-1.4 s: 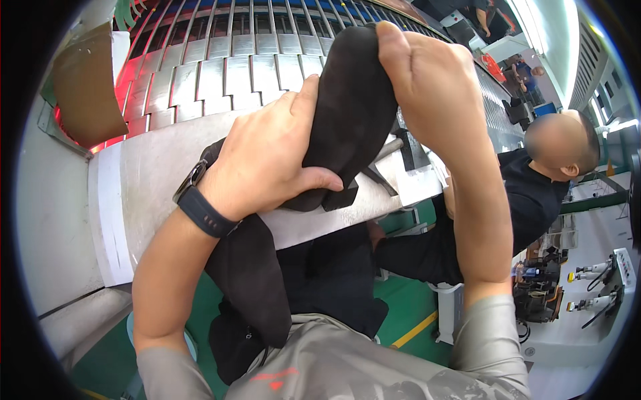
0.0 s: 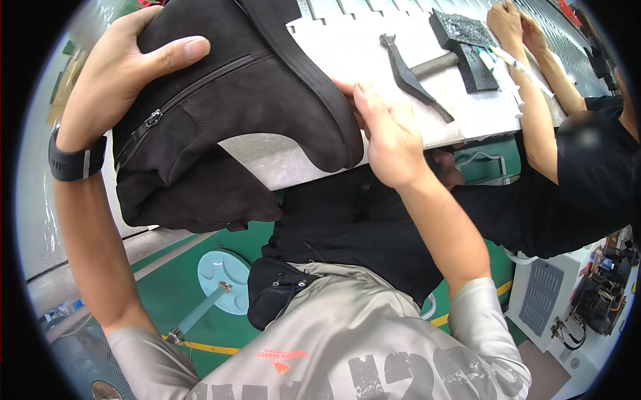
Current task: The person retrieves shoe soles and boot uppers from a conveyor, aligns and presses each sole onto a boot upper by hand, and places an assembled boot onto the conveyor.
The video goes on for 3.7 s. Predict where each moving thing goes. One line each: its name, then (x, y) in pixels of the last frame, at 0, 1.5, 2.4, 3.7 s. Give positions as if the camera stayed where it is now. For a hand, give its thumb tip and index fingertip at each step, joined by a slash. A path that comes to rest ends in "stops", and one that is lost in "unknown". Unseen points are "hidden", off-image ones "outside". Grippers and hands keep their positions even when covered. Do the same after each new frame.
black suede zip boot with sole: (235, 105) (236, 90) (228, 88) (312, 334)
left hand: (195, 42)/(176, 20) (224, 51)/(194, 10) (231, 60)/(202, 7) (323, 341)/(271, 266)
right hand: (352, 83)/(325, 82) outside outside outside/(346, 346)

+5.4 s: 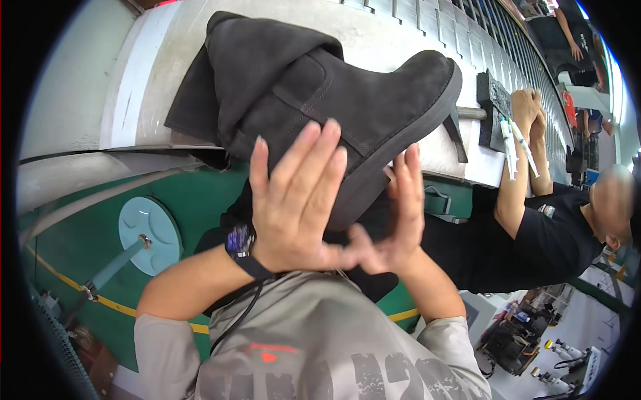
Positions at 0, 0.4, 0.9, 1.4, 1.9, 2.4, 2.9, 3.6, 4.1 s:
black suede zip boot with sole: (330, 105) (327, 88) (325, 96) (325, 92) (345, 79) (340, 88) (350, 86) (344, 81) (349, 72)
left hand: (357, 230)/(340, 148) (325, 181)/(341, 135) (337, 201)/(342, 159) (333, 194)/(341, 154) (365, 168)/(374, 102) (356, 110)/(372, 72) (357, 110)/(373, 66) (354, 162)/(388, 52) (417, 158)/(411, 51)
right hand: (353, 218)/(401, 160) (397, 161)/(393, 114) (392, 160)/(393, 138) (384, 164)/(405, 104) (418, 137)/(398, 140) (399, 142)/(380, 132) (388, 126)/(386, 132) (388, 134)/(383, 125) (496, 80)/(472, 73)

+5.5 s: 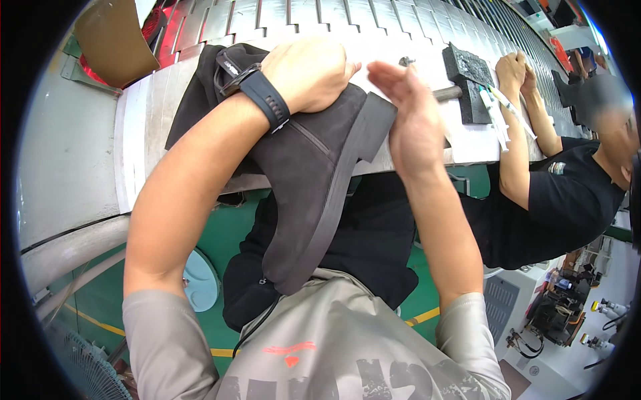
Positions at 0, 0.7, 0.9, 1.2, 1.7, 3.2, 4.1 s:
black suede zip boot with sole: (306, 150) (310, 131) (289, 120) (292, 124) (305, 126) (287, 125) (316, 25)
left hand: (354, 62)/(328, 70) (307, 73)/(316, 50) (280, 191)/(325, 119) (315, 145)/(329, 118) (337, 165)/(348, 138) (244, 173)/(264, 160) outside
right hand: (412, 67)/(377, 66) (344, 22)/(328, 29) (348, 31)/(331, 39) (358, 45)/(346, 44) (373, 74)/(377, 55) (328, 230)/(376, 153) (367, 188)/(370, 179)

